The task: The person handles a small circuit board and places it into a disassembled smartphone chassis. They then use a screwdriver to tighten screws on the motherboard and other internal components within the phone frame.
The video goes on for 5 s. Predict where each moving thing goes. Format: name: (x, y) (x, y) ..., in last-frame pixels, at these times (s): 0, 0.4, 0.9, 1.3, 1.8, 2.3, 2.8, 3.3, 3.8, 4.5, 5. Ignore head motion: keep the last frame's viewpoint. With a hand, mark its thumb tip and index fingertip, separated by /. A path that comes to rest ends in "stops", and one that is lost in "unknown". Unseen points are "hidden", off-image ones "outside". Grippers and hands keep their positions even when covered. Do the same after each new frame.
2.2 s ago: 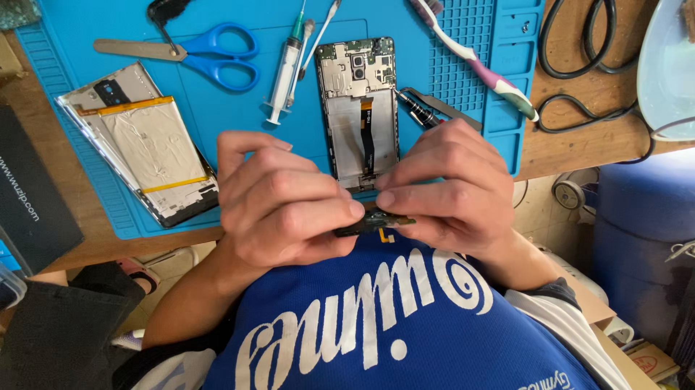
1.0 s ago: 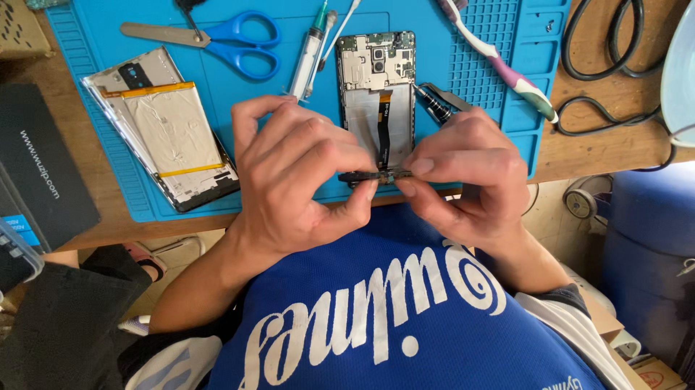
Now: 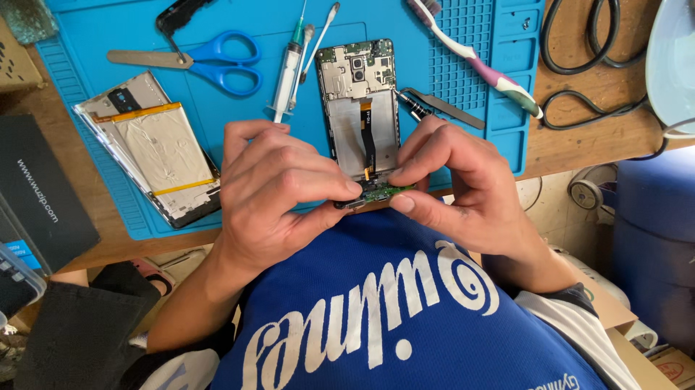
small green circuit board: (382, 194) (382, 196) (388, 202) (394, 207) (379, 212) (377, 211) (386, 198) (385, 221) (384, 227) (375, 236) (379, 239)
black speaker module: (350, 200) (348, 197) (363, 195) (358, 198) (366, 219) (379, 234) (372, 228) (373, 245) (359, 232) (355, 238) hidden
left hand: (354, 188)/(350, 186) (354, 203)/(341, 189) (347, 196)/(349, 192) (291, 166)/(286, 184) (363, 225)/(364, 208) (363, 233)/(365, 222) (340, 222)/(362, 224) (353, 232)/(358, 236) (366, 229)/(340, 231) (344, 236)/(354, 241) (345, 219)/(359, 224)
right hand: (394, 201)/(401, 183) (386, 217)/(395, 186) (383, 206)/(399, 196) (394, 208)/(409, 199) (384, 230)/(390, 203) (401, 210)/(388, 207) (413, 189)/(414, 190) (406, 222)/(410, 214) (408, 229)/(411, 217) (407, 241)/(397, 237) (397, 266)/(396, 238)

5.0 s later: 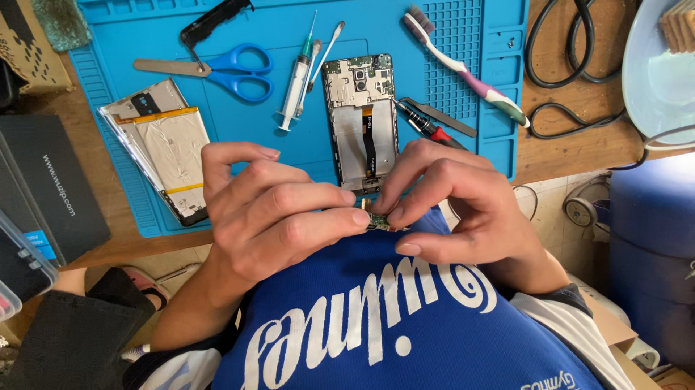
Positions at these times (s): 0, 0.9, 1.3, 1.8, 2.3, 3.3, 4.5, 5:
small green circuit board: (381, 221) (378, 222) (377, 222) (377, 220) (380, 226) (392, 221) (394, 214) (395, 213)
black speaker module: hidden hidden (351, 238) (354, 235) (351, 232) (355, 225) (366, 222) (368, 220)
left hand: (351, 201)/(363, 206) (365, 228)/(368, 219) (363, 229)/(370, 216) (360, 225)/(366, 214) (355, 241)/(345, 204) (374, 234)/(364, 198) (374, 217)/(365, 204) (378, 218)/(363, 204)
right hand: (398, 247)/(396, 223) (405, 226)/(391, 216) (399, 229)/(385, 217) (392, 223)/(390, 212) (388, 228)/(390, 228) (393, 241)/(407, 198) (386, 221)/(388, 213) (389, 220)/(388, 214)

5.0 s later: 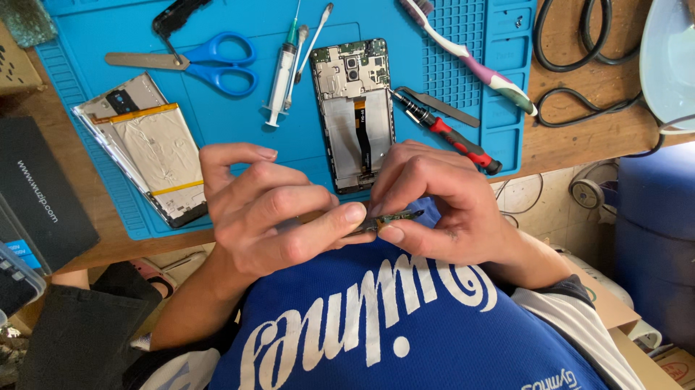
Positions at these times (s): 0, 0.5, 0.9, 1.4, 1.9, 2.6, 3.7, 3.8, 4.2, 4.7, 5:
small green circuit board: (389, 220) (383, 223) (377, 223) (375, 219) (384, 196) (371, 191) (367, 198) (363, 197) (374, 200) (373, 205) (365, 198)
black speaker module: (359, 227) (343, 227) (341, 226) (346, 223) (347, 198) (347, 192) (349, 206) (349, 207) (344, 202) stops
left hand: (370, 225)/(354, 211) (368, 245)/(347, 198) (367, 247)/(348, 198) (368, 242)/(351, 194) (364, 209)/(349, 174) (369, 205)/(349, 169) (371, 220)/(357, 182) (370, 220)/(359, 182) (365, 219)/(351, 180) (363, 217)/(346, 182) (367, 210)/(350, 179)
right hand: (382, 228)/(382, 219) (390, 238)/(407, 209) (397, 241)/(401, 226) (385, 236)/(379, 227) (398, 197)/(392, 175) (386, 209)/(388, 189) (385, 218)/(385, 202) (379, 212)/(365, 201) (397, 211)/(386, 218) (384, 222)/(384, 207) (390, 200)/(376, 195)

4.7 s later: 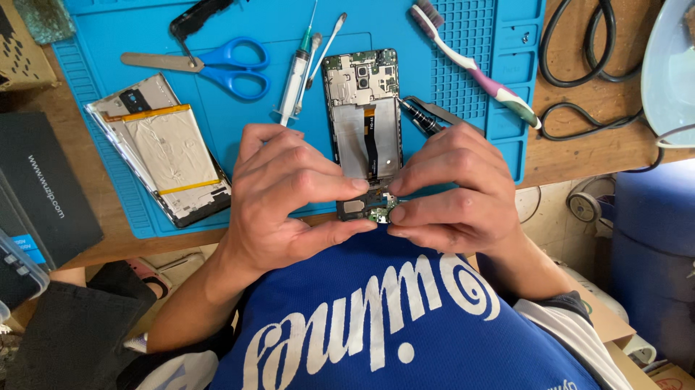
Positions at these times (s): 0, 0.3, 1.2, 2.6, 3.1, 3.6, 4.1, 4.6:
small green circuit board: (383, 211) (376, 204) (390, 195) (396, 191) (394, 185) (385, 189) stops
black speaker module: (355, 207) (355, 204) (355, 199) (363, 193) (365, 186) (358, 191) stops
left hand: (373, 223)/(358, 188) (378, 216)/(361, 185) (375, 213)/(360, 177) (380, 207)/(366, 174) (378, 186)/(366, 164) (366, 185)/(356, 174) (359, 189)/(355, 176) (360, 184)/(350, 183)
right hand: (394, 229)/(394, 214) (400, 206)/(386, 201) (398, 207)/(409, 170) (412, 198)/(424, 182) (416, 189)/(423, 176) (400, 193)/(412, 183) (400, 193)/(412, 184) (391, 194)/(405, 179)

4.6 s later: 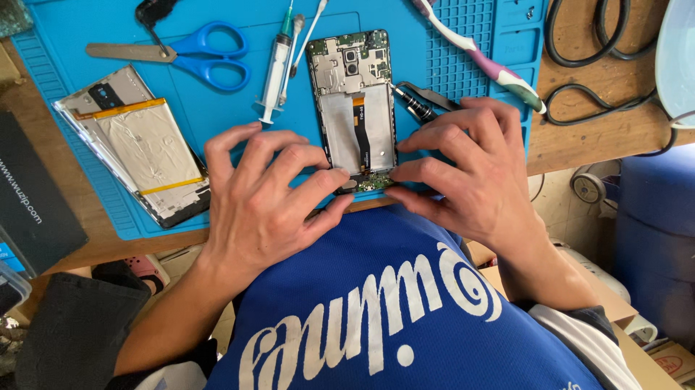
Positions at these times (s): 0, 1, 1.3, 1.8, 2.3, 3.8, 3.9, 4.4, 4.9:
left hand: (349, 180)/(337, 179) (354, 173)/(335, 185) (357, 177)/(345, 180) (355, 173)/(345, 189) (351, 175)/(358, 188) (348, 168)/(363, 175) (349, 168)/(364, 179) (365, 172)/(368, 181) (362, 175)/(372, 183)
right hand: (381, 191)/(396, 174) (379, 187)/(394, 171) (394, 195)/(409, 184) (387, 205)/(375, 177) (382, 199)/(375, 180) (377, 183)/(374, 170) (376, 182)/(379, 171) (382, 180)/(394, 178) (383, 179)/(401, 177)

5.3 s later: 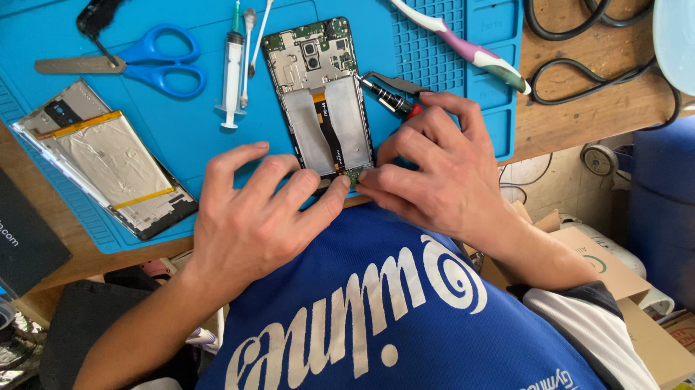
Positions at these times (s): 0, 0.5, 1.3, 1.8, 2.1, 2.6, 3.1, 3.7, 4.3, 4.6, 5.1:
left hand: (335, 173)/(343, 183) (334, 174)/(350, 182) (320, 185)/(308, 191) (307, 181)/(307, 188) (320, 186)/(330, 185) (318, 192)/(331, 191) (295, 194)/(311, 201) (305, 200)/(317, 204) (319, 196)/(325, 201) (286, 188)/(304, 194) (212, 180)/(193, 166)
right hand: (353, 181)/(375, 179) (351, 179)/(377, 179) (349, 184)/(356, 168) (339, 186)/(352, 167) (341, 188)/(359, 168) (357, 200)/(348, 181) (349, 190)/(346, 182) (355, 188)/(348, 181) (375, 208)/(367, 189) (419, 146)/(420, 137) (400, 139)/(399, 135)

